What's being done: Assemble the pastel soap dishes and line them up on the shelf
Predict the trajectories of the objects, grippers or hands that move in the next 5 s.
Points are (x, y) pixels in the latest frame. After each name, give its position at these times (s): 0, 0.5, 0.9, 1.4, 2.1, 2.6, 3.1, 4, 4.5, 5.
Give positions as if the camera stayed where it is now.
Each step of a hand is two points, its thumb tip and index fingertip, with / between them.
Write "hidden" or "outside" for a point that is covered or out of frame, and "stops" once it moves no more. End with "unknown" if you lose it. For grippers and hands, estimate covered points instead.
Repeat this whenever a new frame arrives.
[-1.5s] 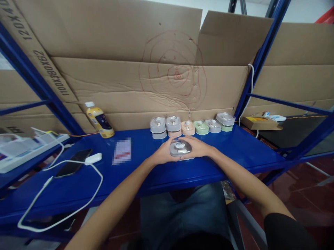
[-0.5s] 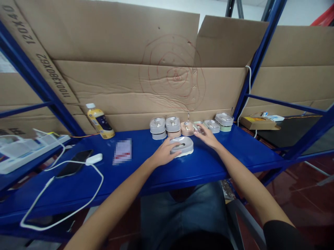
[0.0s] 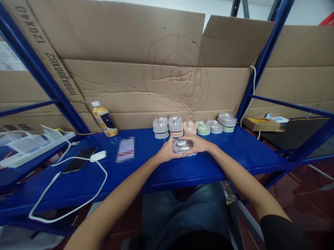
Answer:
gray soap dish: (183, 147) (187, 146) (214, 117) (212, 119) (215, 120) stops
peach soap dish: (189, 128) (189, 128) (189, 128) (189, 128) (192, 140) (183, 149) (174, 131) (183, 146) (190, 133) (190, 129)
left hand: (185, 156)/(179, 134) (181, 153)/(178, 135) (180, 148)/(177, 137) (180, 148)/(178, 139) (183, 154)/(178, 136) (183, 158)/(184, 147) (173, 137)/(172, 134) (184, 156)/(179, 135) (178, 145)/(176, 137) (173, 140)/(172, 135)
right hand: (184, 156)/(177, 139) (191, 156)/(185, 138) (210, 119)/(219, 113) (206, 120)/(212, 116) (186, 143)/(195, 135) (191, 134)/(194, 125) (194, 131)/(196, 124) (185, 158)/(178, 139) (191, 141)/(193, 131) (170, 128)/(179, 120)

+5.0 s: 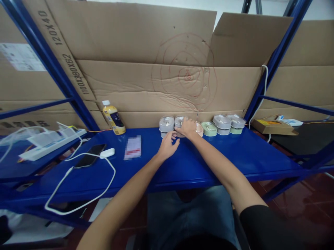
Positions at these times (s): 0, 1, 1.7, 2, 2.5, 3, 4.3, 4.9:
gray soap dish: (166, 124) (166, 124) (166, 124) (166, 124) (166, 124) (166, 124) (172, 123) (185, 148)
gray soap dish: (180, 123) (189, 147) (181, 129) (188, 141) (188, 146) (192, 144) (209, 122) (209, 122)
left hand: (179, 139)/(177, 134) (189, 158)/(187, 137) (177, 135)/(178, 133) (185, 147)/(185, 142) (190, 155)/(183, 136) (187, 152)/(182, 134) (175, 130)/(167, 117) (182, 156)/(185, 140)
right hand: (176, 127)/(185, 120) (192, 159)/(187, 138) (207, 128)/(206, 124) (202, 135)/(202, 125) (188, 155)/(183, 137) (194, 155)/(190, 136) (191, 129)/(193, 121) (193, 143)/(191, 132)

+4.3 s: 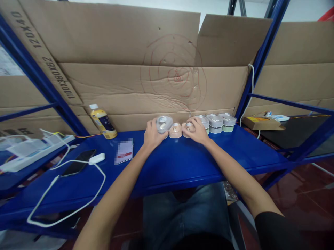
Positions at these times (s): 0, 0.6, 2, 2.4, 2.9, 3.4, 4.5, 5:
gray soap dish: (164, 124) (178, 149) (179, 149) (179, 149) (178, 149) (182, 147) (187, 123) (187, 123)
peach soap dish: (175, 131) (175, 131) (175, 131) (175, 131) (175, 131) (175, 131) (170, 131) (173, 139)
left hand: (168, 131)/(159, 119) (175, 157)/(178, 140) (179, 160)/(175, 135) (179, 160)/(176, 135) (178, 159)/(175, 136) (175, 152)/(174, 139) unknown
right hand: (183, 130)/(185, 121) (185, 143)/(184, 133) (181, 158)/(174, 141) (180, 158)/(174, 142) (178, 159)/(173, 141) (187, 157)/(183, 138) (170, 133)/(172, 123) (168, 143)/(178, 134)

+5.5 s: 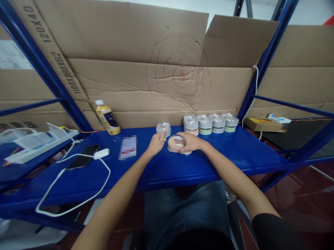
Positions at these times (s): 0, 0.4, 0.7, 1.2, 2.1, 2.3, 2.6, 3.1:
peach soap dish: (176, 144) (180, 147) (181, 146) (173, 133) (182, 146) (181, 147) (180, 146) (179, 144)
left hand: (166, 130)/(162, 143) (177, 149)/(173, 133) (181, 154)/(183, 145) (172, 135)/(173, 135) (182, 157)/(175, 131) (182, 158)/(175, 131) (180, 158)/(176, 132) (177, 154)/(174, 133)
right hand: (179, 153)/(175, 135) (187, 144)/(182, 127) (189, 136)/(189, 124) (190, 131)/(192, 121) (183, 152)/(177, 137) (183, 154)/(176, 138) (181, 155)/(175, 138) (177, 152)/(176, 136)

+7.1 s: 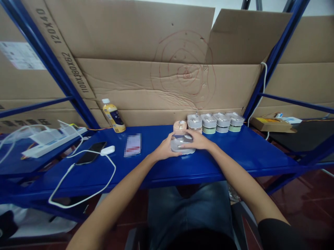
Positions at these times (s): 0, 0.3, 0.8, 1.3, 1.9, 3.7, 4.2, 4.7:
gray soap dish: (222, 119) (222, 119) (222, 119) (222, 119) (222, 119) (211, 120) (201, 121) (201, 121)
gray soap dish: (195, 121) (195, 121) (195, 121) (195, 121) (195, 121) (182, 121) (172, 122) (172, 122)
gray soap dish: (182, 144) (181, 143) (175, 134) (180, 144) (180, 143) (168, 122) (157, 123) (157, 123)
gray soap dish: (209, 120) (209, 120) (209, 120) (209, 120) (209, 120) (196, 121) (187, 121) (187, 121)
peach soap dish: (180, 126) (180, 126) (180, 126) (180, 126) (180, 126) (171, 132) (159, 133) (159, 133)
peach soap dish: (197, 131) (197, 131) (197, 131) (197, 131) (197, 131) (183, 132) (173, 133) (173, 133)
green soap dish: (209, 131) (209, 131) (209, 131) (209, 131) (209, 131) (198, 131) (188, 132) (188, 132)
gray soap dish: (222, 129) (222, 129) (222, 129) (222, 129) (222, 129) (211, 130) (201, 131) (201, 131)
gray soap dish: (235, 119) (235, 119) (235, 119) (235, 119) (235, 119) (225, 120) (215, 120) (215, 120)
green soap dish: (235, 128) (235, 128) (235, 128) (235, 128) (235, 128) (227, 129) (215, 129) (215, 129)
left hand: (182, 154)/(179, 133) (180, 151)/(181, 144) (173, 140)/(172, 135) (183, 153)/(176, 133) (183, 152)/(176, 132) (165, 120)/(162, 121) (153, 119)/(150, 117) (169, 121)/(175, 124)
right hand: (182, 147)/(181, 132) (191, 129)/(194, 120) (192, 128)/(194, 119) (181, 153)/(176, 134) (180, 152)/(175, 134) unknown

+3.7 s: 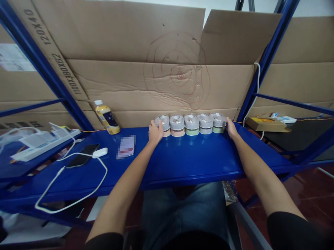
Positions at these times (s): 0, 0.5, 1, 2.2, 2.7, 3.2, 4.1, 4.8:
gray soap dish: (206, 121) (196, 121) stops
gray soap dish: (177, 122) (166, 123) stops
gray soap dish: (163, 123) (151, 124) stops
gray soap dish: (192, 122) (181, 122) stops
peach soap dish: (165, 133) (152, 134) stops
peach soap dish: (177, 133) (167, 134) stops
green soap dish: (192, 132) (181, 133) stops
gray soap dish: (206, 131) (196, 131) stops
gray soap dish: (219, 120) (209, 120) (209, 120) (209, 119) (211, 119) (214, 111) (180, 146) (178, 143)
green soap dish: (219, 129) (206, 130) stops
left hand: (160, 121)/(157, 122) (148, 120)/(144, 119) (164, 122)/(169, 125) unknown

